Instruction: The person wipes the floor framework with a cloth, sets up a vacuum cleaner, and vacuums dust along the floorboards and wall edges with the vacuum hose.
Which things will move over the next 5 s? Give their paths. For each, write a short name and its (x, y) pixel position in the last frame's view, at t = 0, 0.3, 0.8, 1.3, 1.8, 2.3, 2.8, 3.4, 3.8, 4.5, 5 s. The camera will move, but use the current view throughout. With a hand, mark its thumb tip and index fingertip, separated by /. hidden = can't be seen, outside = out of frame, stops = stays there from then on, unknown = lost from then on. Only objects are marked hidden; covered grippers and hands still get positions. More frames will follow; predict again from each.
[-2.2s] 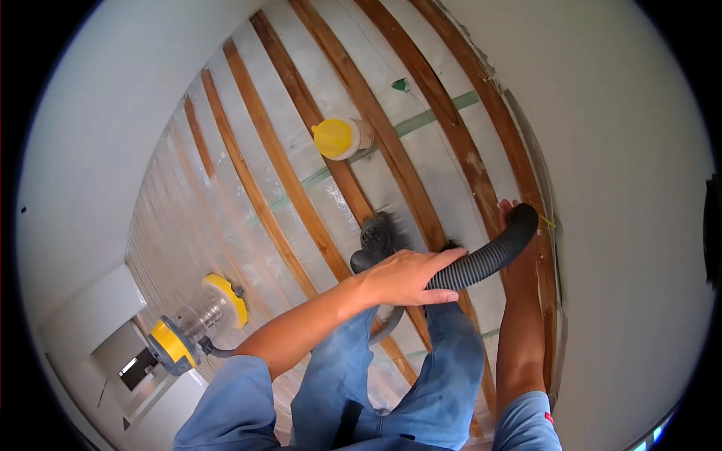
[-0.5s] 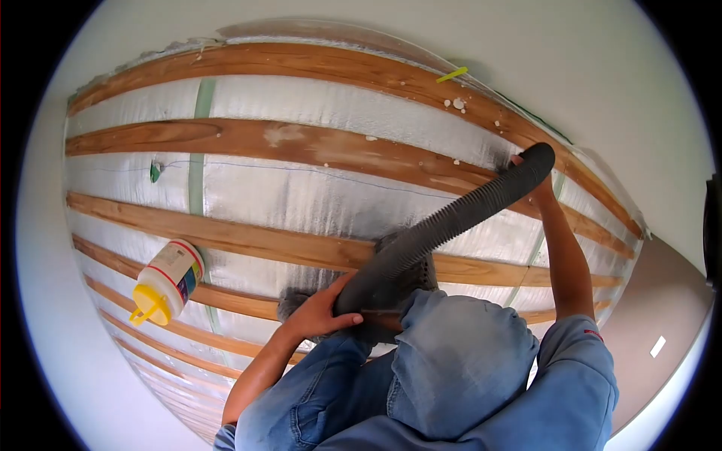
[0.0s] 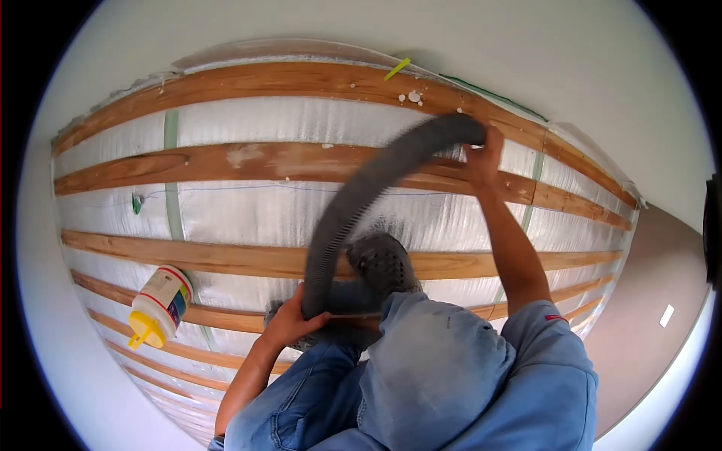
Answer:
gray ribbed vacuum hose: (355, 197) (210, 178) (189, 168) (396, 193) (446, 215) (265, 220) (173, 285) (203, 275) (388, 235) (221, 303) (300, 312)
left hand: (326, 316)/(314, 281) (287, 317)/(281, 292) (292, 323)/(284, 296) (317, 324)/(315, 295) (361, 340)/(362, 293) (302, 337)/(303, 311) (256, 363)/(244, 334) (302, 354)/(280, 331) (324, 343)/(322, 315) (303, 352)/(298, 338) (294, 371)/(294, 365)
right hand: (466, 141)/(476, 121) (366, 136)/(358, 112) (298, 74)/(300, 47) (455, 91)/(470, 76) (525, 113)/(528, 111) (413, 122)/(412, 96) (183, 139)/(161, 136) (219, 138)/(197, 127) (398, 119)/(406, 102) (194, 201)/(172, 205) (277, 251)/(264, 241)

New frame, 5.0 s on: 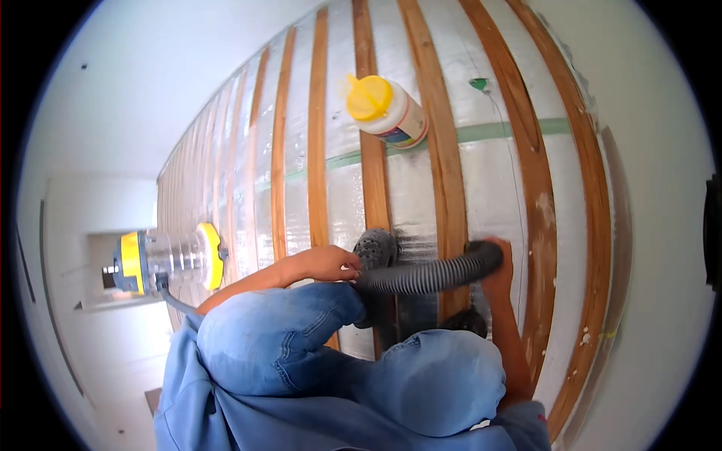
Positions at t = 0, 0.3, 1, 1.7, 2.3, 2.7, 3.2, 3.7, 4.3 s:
gray ribbed vacuum hose: (420, 278) (409, 319) (361, 239) (463, 256) (363, 75) (374, 65) (386, 18) outside outside
white plastic jar with yellow lid: (387, 110) (387, 110) (387, 110) (335, 70) (253, 113) (260, 157) (260, 157) (260, 157) hidden
left hand: (357, 276)/(357, 271) (322, 211)/(320, 202) (334, 105)/(342, 93) (274, 51)/(271, 51) (226, 97)/(221, 95) (222, 134)/(220, 127) (227, 139)/(226, 132) (272, 74)/(273, 72) (346, 5)/(351, 7)
right hand: (478, 255)/(487, 243) (459, 290)/(470, 278) (395, 211)/(390, 190) (542, 172)/(574, 177) outside (409, 12)/(413, 3) outside outside outside

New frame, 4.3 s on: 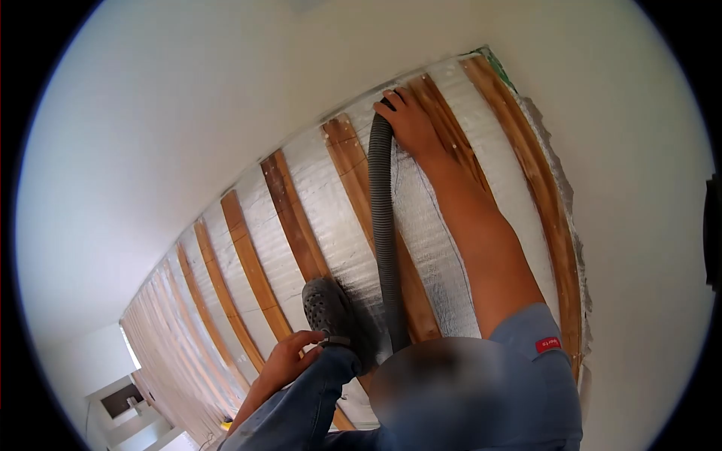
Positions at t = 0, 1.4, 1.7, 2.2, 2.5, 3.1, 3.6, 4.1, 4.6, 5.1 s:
gray ribbed vacuum hose: (384, 220) (460, 185) (442, 195) (465, 206) (528, 244) (432, 206) (468, 293) (478, 311) (495, 264) (517, 308)
left hand: (319, 348)/(322, 336) (318, 328)/(321, 321) (327, 331)/(330, 323) (330, 333)/(333, 326) (340, 333)/(342, 323) (328, 338)/(329, 331) (341, 336)/(342, 326) (357, 335)/(354, 324) (359, 337)/(357, 330) (357, 338)/(357, 331)
right hand: (392, 119)/(378, 105) (415, 69)/(420, 56) (403, 80)/(394, 70) (442, 76)/(446, 68) (475, 143)/(481, 127) (448, 80)/(442, 61) (525, 235)/(526, 214) (548, 356)/(566, 342) (565, 272)/(586, 264) (572, 344)/(588, 345)

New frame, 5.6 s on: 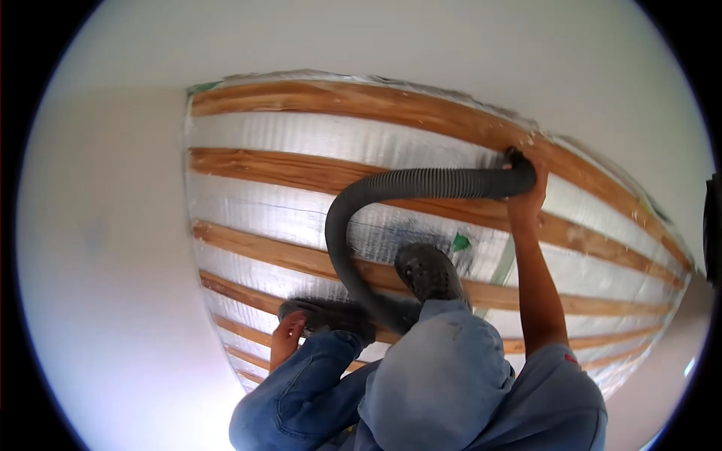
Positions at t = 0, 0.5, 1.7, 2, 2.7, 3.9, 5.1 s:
gray ribbed vacuum hose: (361, 194) (316, 231) (222, 283) (212, 283) (218, 282) (214, 253) (200, 200)
left hand: (302, 320)/(301, 314) (220, 277)/(214, 272) (201, 249)/(200, 250) (202, 249)/(201, 252) (199, 253)/(202, 257) (202, 255)/(201, 258) (194, 213)/(190, 207)
right hand: (512, 166)/(527, 152) (424, 167)/(429, 141) (185, 239)/(166, 231) (185, 259)/(172, 264) (189, 260)/(176, 259) (177, 232)/(168, 222) (181, 199)/(167, 189)

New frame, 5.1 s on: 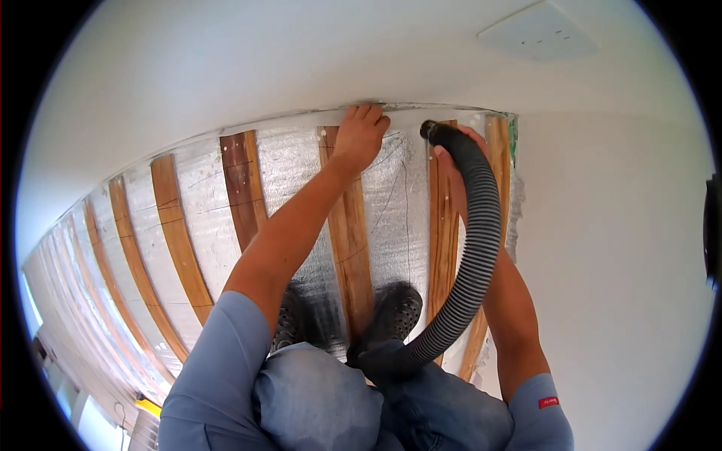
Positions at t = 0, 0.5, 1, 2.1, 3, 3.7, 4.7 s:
gray ribbed vacuum hose: (478, 254) (421, 233) (449, 228) (466, 227) (467, 216) (488, 214) (476, 242)
left hand: (377, 129)/(384, 120) (380, 134)/(385, 130) (378, 137)/(385, 132) (384, 138)/(404, 127) (459, 136)/(463, 131) (456, 137)/(462, 131) (419, 130)/(428, 113)
right hand: (437, 153)/(454, 129) (394, 129)/(403, 105) (469, 118)/(481, 104) (472, 123)/(490, 109) (483, 123)/(496, 110) (516, 119)/(528, 116) (466, 118)/(485, 102)

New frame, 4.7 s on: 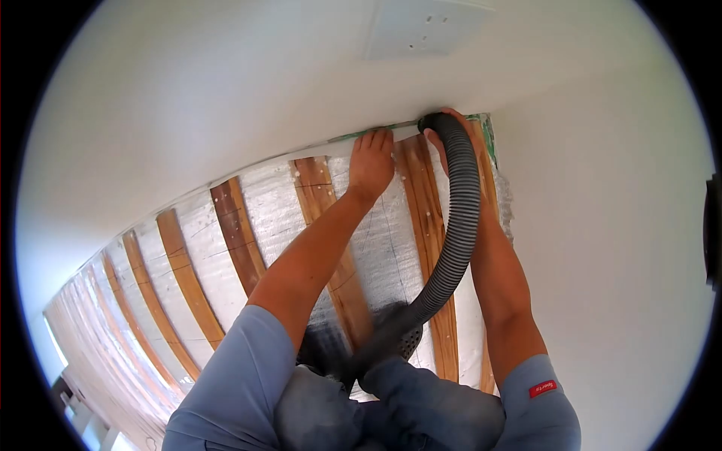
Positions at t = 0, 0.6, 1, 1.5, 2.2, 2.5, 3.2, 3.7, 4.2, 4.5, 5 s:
gray ribbed vacuum hose: (457, 254) (449, 249) (415, 256) (388, 246) (319, 257) (317, 257) (270, 269) (262, 258) (276, 258) (280, 261) (308, 255)
left hand: (386, 153)/(391, 134) (345, 166)/(353, 152) (289, 177)/(292, 169) (268, 184)/(270, 172) (230, 208)/(227, 196) (206, 211)/(200, 197) (203, 206)/(196, 194) (198, 214)/(197, 204) (198, 217)/(197, 207) (200, 215)/(197, 204) (221, 204)/(221, 190)
right hand: (425, 132)/(441, 110) (401, 143)/(412, 117) (309, 173)/(300, 144) (295, 178)/(286, 153) (234, 200)/(222, 181) (237, 201)/(226, 174) (202, 223)/(190, 201) (194, 216)/(190, 190) (210, 203)/(213, 177) (204, 203)/(216, 176) (226, 190)/(231, 178)

